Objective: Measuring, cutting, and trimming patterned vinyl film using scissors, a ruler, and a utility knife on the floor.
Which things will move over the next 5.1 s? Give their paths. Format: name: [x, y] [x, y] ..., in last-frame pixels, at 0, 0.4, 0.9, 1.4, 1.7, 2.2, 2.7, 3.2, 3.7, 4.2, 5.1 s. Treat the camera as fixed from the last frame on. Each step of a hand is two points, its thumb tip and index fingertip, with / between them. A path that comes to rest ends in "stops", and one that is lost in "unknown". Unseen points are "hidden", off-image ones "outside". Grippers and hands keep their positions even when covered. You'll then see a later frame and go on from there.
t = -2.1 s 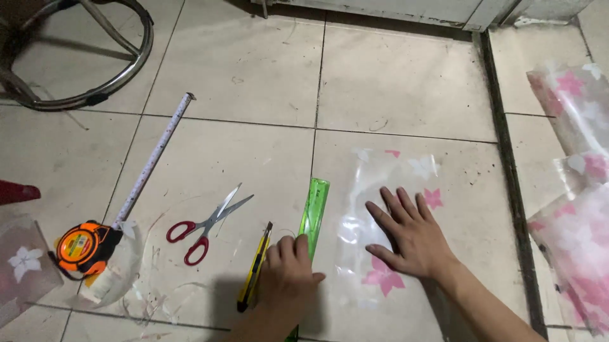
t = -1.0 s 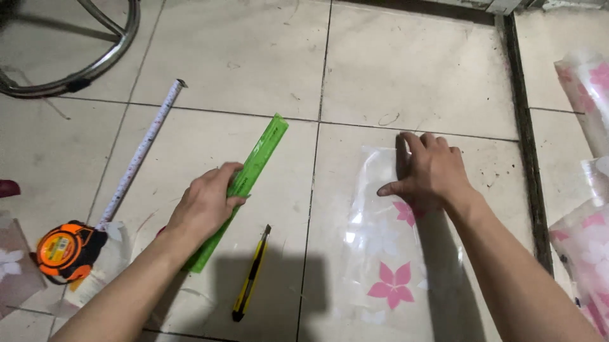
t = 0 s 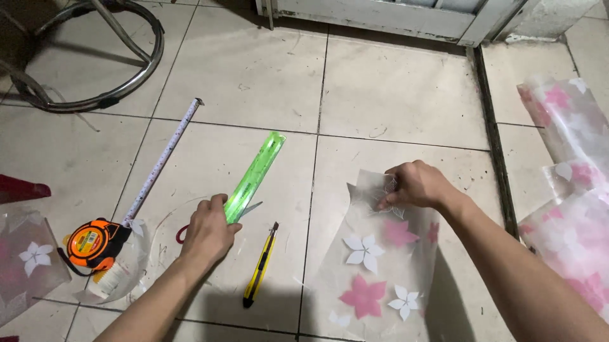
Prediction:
green plastic ruler: [238, 201] [302, 214] [354, 226] [349, 220] [349, 220] [346, 219] [362, 218] [354, 229] [349, 227] stops
yellow utility knife: [261, 265] [261, 265] [261, 265] [259, 268] [256, 260] [250, 247] [250, 247] [250, 247] [250, 250] [227, 235] [296, 258]
clear floral vinyl sheet: [378, 258] [377, 251] [381, 241] [379, 232] [379, 232] [382, 242] [386, 243] stops
left hand: [237, 227]/[222, 200] [297, 231]/[292, 216] [353, 260]/[339, 243] [267, 279]/[265, 266] [270, 219]/[273, 207] [360, 249]/[329, 219] [365, 227]/[354, 231] [337, 287]/[333, 243] [273, 250]/[256, 236] [225, 234]/[231, 207] [335, 300]/[309, 240]
right hand: [379, 212]/[390, 195] [363, 211]/[367, 185] [346, 218]/[355, 184] [344, 225]/[355, 184] [346, 220]/[356, 184] [385, 186]/[381, 181] [382, 182]/[408, 144] [343, 230]/[356, 191] [341, 235]/[357, 195] [342, 236]/[357, 194] [337, 240]/[355, 192]

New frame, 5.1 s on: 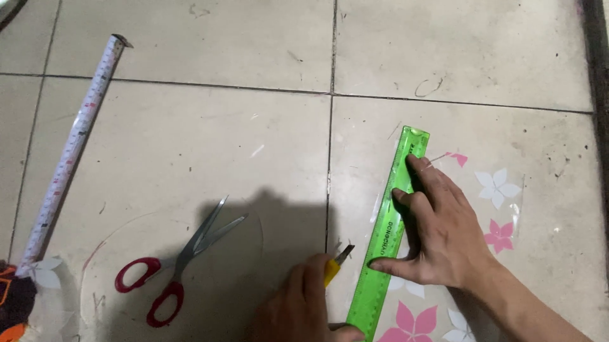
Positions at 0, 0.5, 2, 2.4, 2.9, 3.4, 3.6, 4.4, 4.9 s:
yellow utility knife: [309, 293] [312, 290] [310, 292] [308, 285] [322, 289] [322, 287] [320, 289] [311, 295] [314, 291]
left hand: outside/[325, 259] [317, 264]/[323, 254] [363, 341]/[323, 256] [346, 298]/[319, 245] [323, 263]/[333, 248] [377, 316]/[332, 248] [369, 331]/[333, 252] [347, 339]/[338, 257] [350, 339]/[339, 257]
right hand: [373, 271]/[398, 195] [381, 252]/[396, 197] stops

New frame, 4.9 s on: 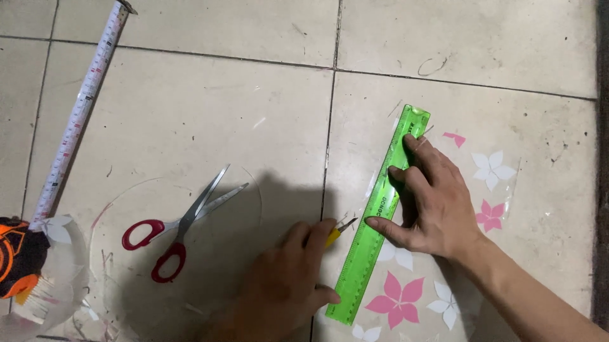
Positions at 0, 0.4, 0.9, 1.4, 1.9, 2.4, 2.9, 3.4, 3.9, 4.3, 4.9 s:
yellow utility knife: [306, 258] [351, 219] [376, 150] [378, 163] [375, 168] [373, 177] [375, 180] [376, 174] [365, 201] [365, 206] [350, 241]
left hand: [338, 304]/[332, 230] [366, 208]/[362, 182] [375, 133]/[394, 107] [387, 155]/[394, 135] [379, 177]/[388, 137] [387, 190]/[384, 149] [391, 181]/[386, 152] [394, 167]/[386, 141] [377, 205]/[378, 167] [379, 201]/[380, 178] [363, 235]/[360, 207]
right hand: [372, 223]/[394, 174] [373, 215]/[393, 173] [390, 198]/[400, 178] [391, 190]/[405, 180] [404, 192]/[392, 171] [403, 191]/[398, 177] [393, 198]/[411, 186] [389, 211]/[406, 182] [394, 205]/[396, 173] [395, 215]/[395, 175] [381, 219]/[395, 167]

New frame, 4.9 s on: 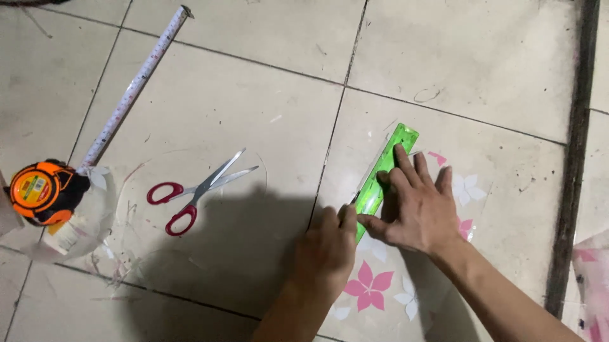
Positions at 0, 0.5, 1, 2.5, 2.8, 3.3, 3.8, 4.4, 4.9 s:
yellow utility knife: [333, 235] [325, 249] [321, 255] [295, 286] [291, 293] [280, 305] [274, 311] [254, 285] [273, 294]
left hand: [345, 232]/[346, 207] [336, 251]/[340, 222] [328, 257]/[334, 227] [298, 298]/[311, 268] [292, 306]/[308, 272] [282, 314]/[294, 290] [280, 319]/[289, 294] [257, 294]/[257, 262] [277, 295]/[283, 270]
right hand: [361, 219]/[381, 178] [351, 227]/[387, 180] [353, 225]/[378, 190] [327, 263]/[375, 193] [328, 264]/[374, 193] [331, 259]/[364, 202] [317, 277]/[365, 200] [320, 284]/[354, 225] [311, 298]/[349, 237]

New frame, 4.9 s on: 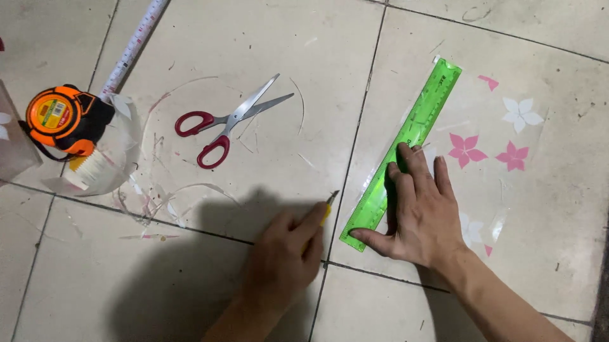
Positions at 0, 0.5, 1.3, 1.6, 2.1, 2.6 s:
yellow utility knife: [310, 234] [328, 237] [320, 250] [318, 257] [271, 287] [242, 187]
left hand: [318, 232]/[324, 204] [344, 244]/[348, 211] [337, 248]/[341, 225] [320, 260]/[335, 231] [296, 289]/[309, 264] [384, 215]/[360, 181]
right hand: [354, 234]/[393, 169] [349, 231]/[391, 169] [348, 232]/[386, 167] [350, 230]/[389, 167] [350, 234]/[388, 168] [472, 178]/[565, 181]

